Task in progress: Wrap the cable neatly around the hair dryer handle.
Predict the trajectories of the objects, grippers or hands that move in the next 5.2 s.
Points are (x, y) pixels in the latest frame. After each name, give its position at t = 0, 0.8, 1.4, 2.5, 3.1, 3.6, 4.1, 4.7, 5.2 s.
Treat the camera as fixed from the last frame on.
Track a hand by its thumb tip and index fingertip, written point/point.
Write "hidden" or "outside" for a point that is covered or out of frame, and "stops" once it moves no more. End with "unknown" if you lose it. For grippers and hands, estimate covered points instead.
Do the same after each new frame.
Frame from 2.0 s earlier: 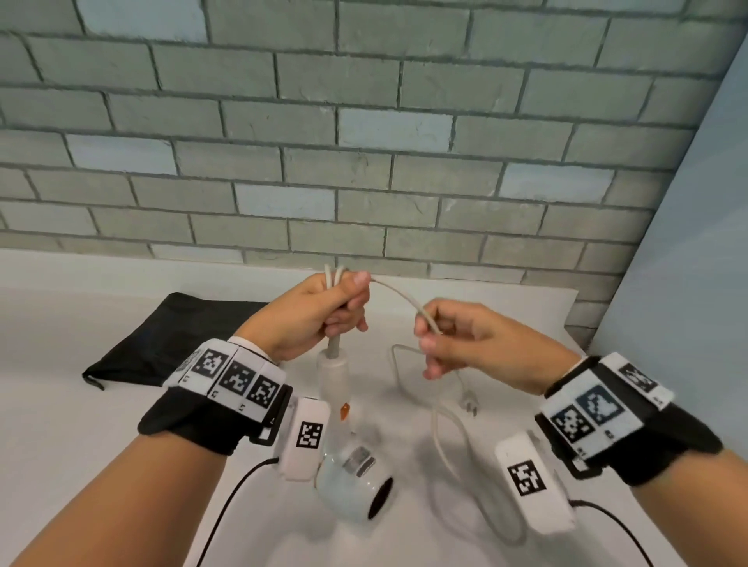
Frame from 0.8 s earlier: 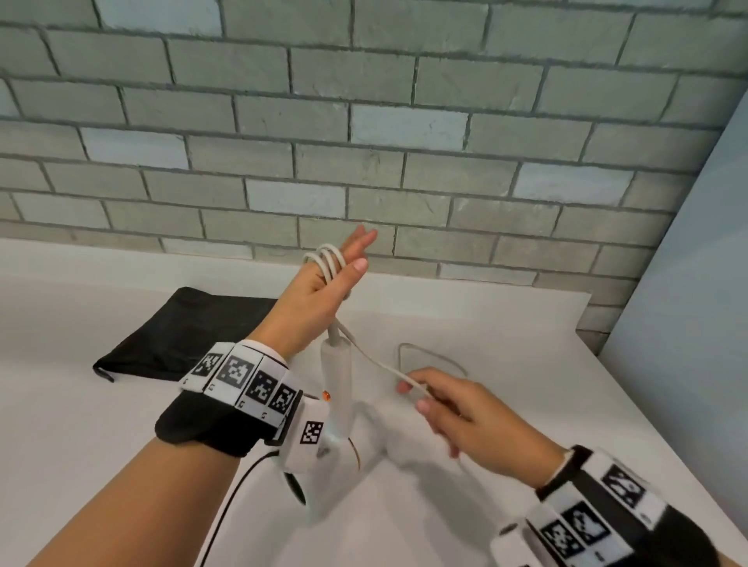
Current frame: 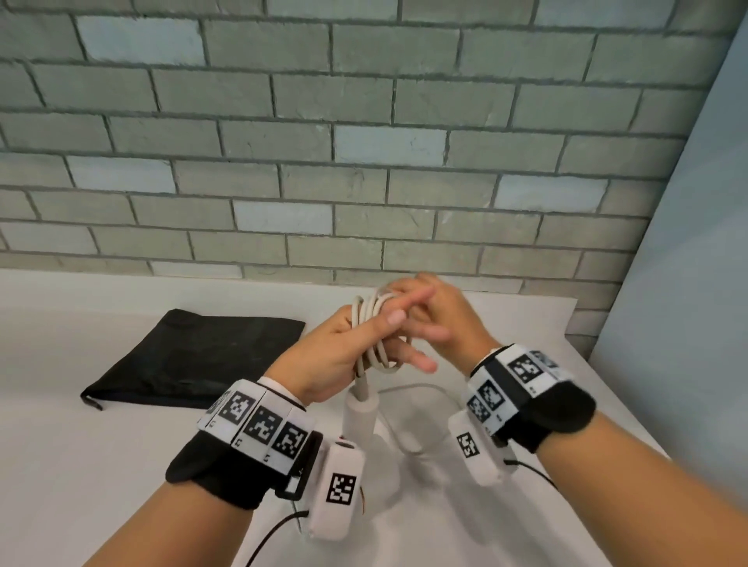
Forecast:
white hair dryer: (367, 456) (336, 459) (376, 468) (380, 469) (381, 461) (377, 455) (374, 435) (360, 436) (370, 442)
white power cord with plug: (374, 332) (337, 302) (402, 350) (404, 335) (405, 332) (405, 326) (386, 318) (368, 311) (380, 320)
left hand: (407, 315)/(440, 291) (373, 286)/(368, 233) (383, 287)/(395, 371) (383, 297)/(395, 324) (392, 294)/(407, 315) (378, 289)/(378, 317) (358, 283)/(361, 307) (339, 277)/(341, 298) (352, 285)/(363, 311)
right hand: (389, 305)/(379, 300) (387, 415)/(395, 416) (401, 360)/(381, 336) (417, 310)/(399, 322) (390, 351)/(393, 340) (470, 328)/(463, 333) (521, 349)/(525, 363) (546, 336)/(532, 348) (399, 337)/(400, 329)

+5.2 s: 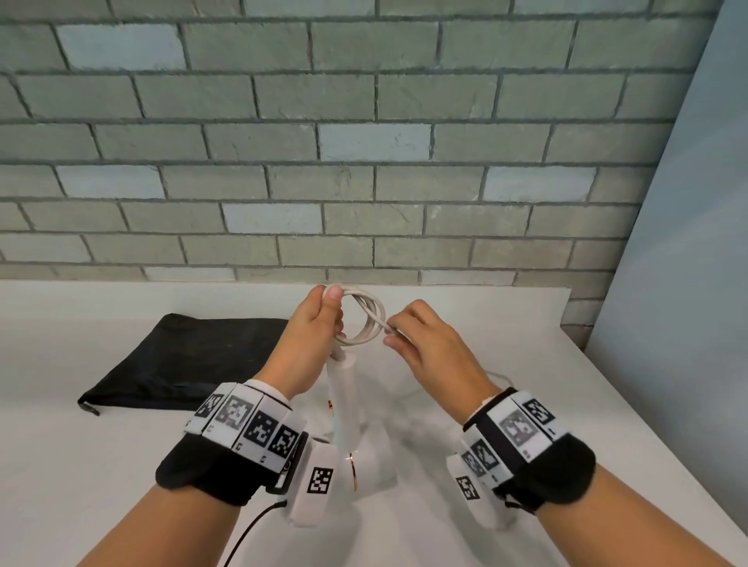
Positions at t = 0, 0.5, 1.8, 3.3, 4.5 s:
white hair dryer: (354, 437) (351, 447) (373, 435) (383, 421) (398, 443)
white power cord with plug: (362, 317) (363, 324) (389, 312) (389, 299) (418, 328)
left hand: (334, 282)/(345, 308) (334, 291)/(342, 315) (358, 277)/(373, 292) (356, 266)/(370, 279) (396, 287)/(414, 301)
right hand: (382, 333)/(384, 325) (382, 326)/(359, 329) (411, 332)/(410, 338) (511, 377)/(482, 377) (399, 309)/(390, 324)

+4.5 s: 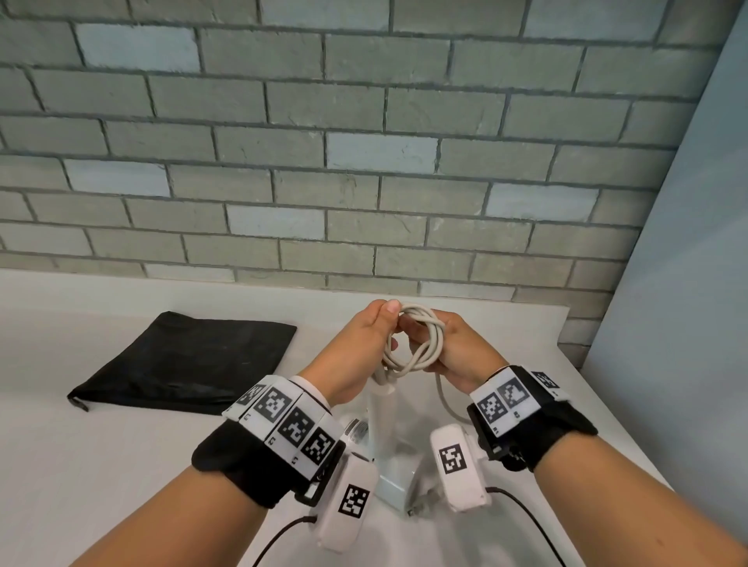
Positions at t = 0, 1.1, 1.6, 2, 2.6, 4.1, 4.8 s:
white hair dryer: (389, 456) (381, 461) (381, 469) (378, 475) (367, 470) stops
left hand: (395, 298)/(413, 313) (406, 353)/(408, 331) (400, 337)/(418, 314) (392, 340)/(407, 332) (411, 322)/(395, 331) (402, 317)/(389, 333) (403, 308)/(394, 324)
right hand: (397, 320)/(388, 334) (408, 318)/(409, 323) (407, 292)/(425, 321) (415, 318)/(425, 321) (452, 284)/(485, 293) (420, 317)/(409, 312) (393, 349)/(398, 321)

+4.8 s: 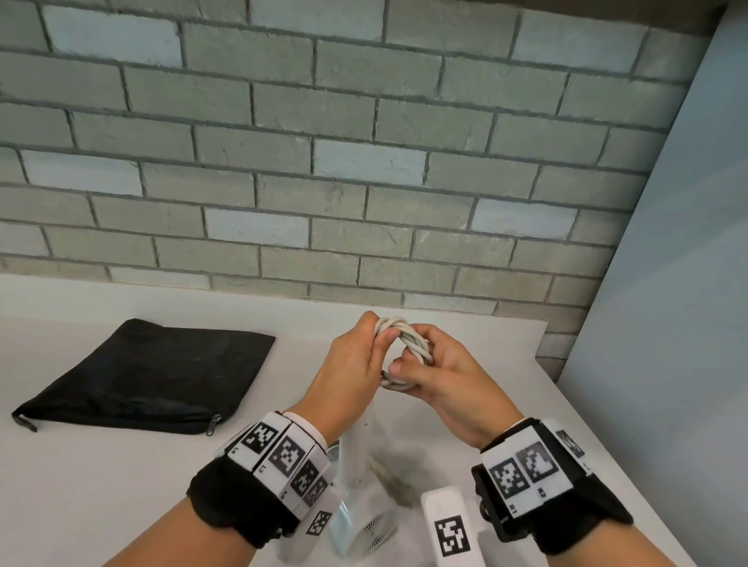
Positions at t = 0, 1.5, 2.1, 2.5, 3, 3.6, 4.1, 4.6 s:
white hair dryer: (360, 497) (368, 484) (369, 492) (366, 484) (371, 502) (377, 493) (381, 480) (387, 475)
white power cord with plug: (403, 352) (398, 338) (398, 344) (392, 342) (404, 341) (411, 345) (415, 335) (407, 327)
left hand: (396, 324)/(385, 341) (385, 310)/(376, 327) (383, 314)/(382, 338) (379, 314)/(381, 337) (392, 319)/(387, 333) (392, 320)/(398, 333) (398, 312)/(402, 324) (390, 310)/(395, 333)
right hand: (385, 367)/(389, 338) (485, 381)/(461, 384) (441, 379)/(421, 365) (401, 366)/(392, 357) (403, 347)/(388, 333) (395, 371)/(396, 326) (449, 364)/(435, 366) (425, 408)/(407, 420)

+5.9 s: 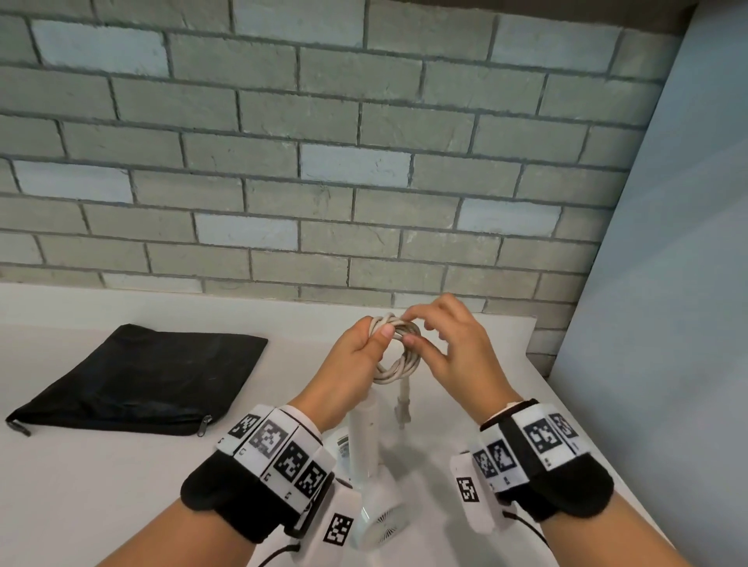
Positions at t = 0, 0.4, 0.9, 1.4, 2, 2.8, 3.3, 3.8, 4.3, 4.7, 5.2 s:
white hair dryer: (370, 485) (364, 488) (357, 483) (355, 485) (357, 480) (350, 475) (367, 475) (368, 478) (345, 475) (345, 469) (345, 475)
white power cord with plug: (395, 350) (373, 353) (350, 346) (344, 344) (346, 336) (365, 337) (395, 341) (388, 333) (357, 334) (349, 333) (367, 353)
left hand: (391, 318)/(399, 338) (388, 318)/(394, 340) (385, 319)/(388, 338) (380, 316)/(386, 332) (371, 315)/(371, 327) (377, 315)/(376, 340) (402, 319)/(410, 329) (394, 318)/(394, 334) (359, 309)/(360, 334) (358, 307)/(364, 335) (370, 314)/(371, 343)
right hand: (404, 334)/(401, 319) (395, 339)/(393, 342) (388, 338)/(384, 339) (388, 363)/(383, 357) (382, 339)/(385, 303) (450, 315)/(442, 335) (428, 313)/(410, 317) (397, 371)/(398, 330) (434, 360)/(427, 353) (416, 370)/(424, 359) (340, 460)/(338, 405)

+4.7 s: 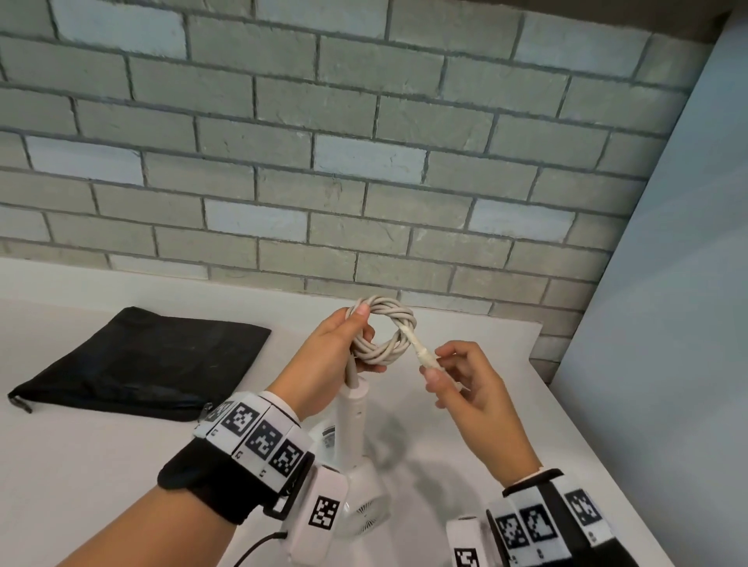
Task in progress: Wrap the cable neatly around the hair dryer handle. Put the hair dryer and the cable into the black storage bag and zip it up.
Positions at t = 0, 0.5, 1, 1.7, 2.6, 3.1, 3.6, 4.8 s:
white hair dryer: (355, 468) (354, 473) (405, 429) (419, 440) stops
white power cord with plug: (382, 330) (403, 352) (299, 403) (301, 447) (228, 473) (228, 473) (228, 473) (298, 423)
black zippered storage bag: (146, 364) (146, 364) (146, 364) (146, 364) (141, 393) (175, 431) (201, 419) (205, 415)
left hand: (368, 302)/(373, 331) (381, 310)/(381, 340) (327, 359)/(324, 380) (318, 436)/(295, 450) (214, 423)/(211, 423) (173, 446)/(193, 431) (162, 446)/(192, 384) (183, 442)/(194, 385)
right hand: (424, 370)/(433, 359) (342, 456)/(341, 401) (386, 427)/(371, 391) (394, 453)/(377, 427) (249, 424)/(248, 420) (287, 396)/(270, 379) (335, 405)/(313, 395) (327, 461)/(343, 420)

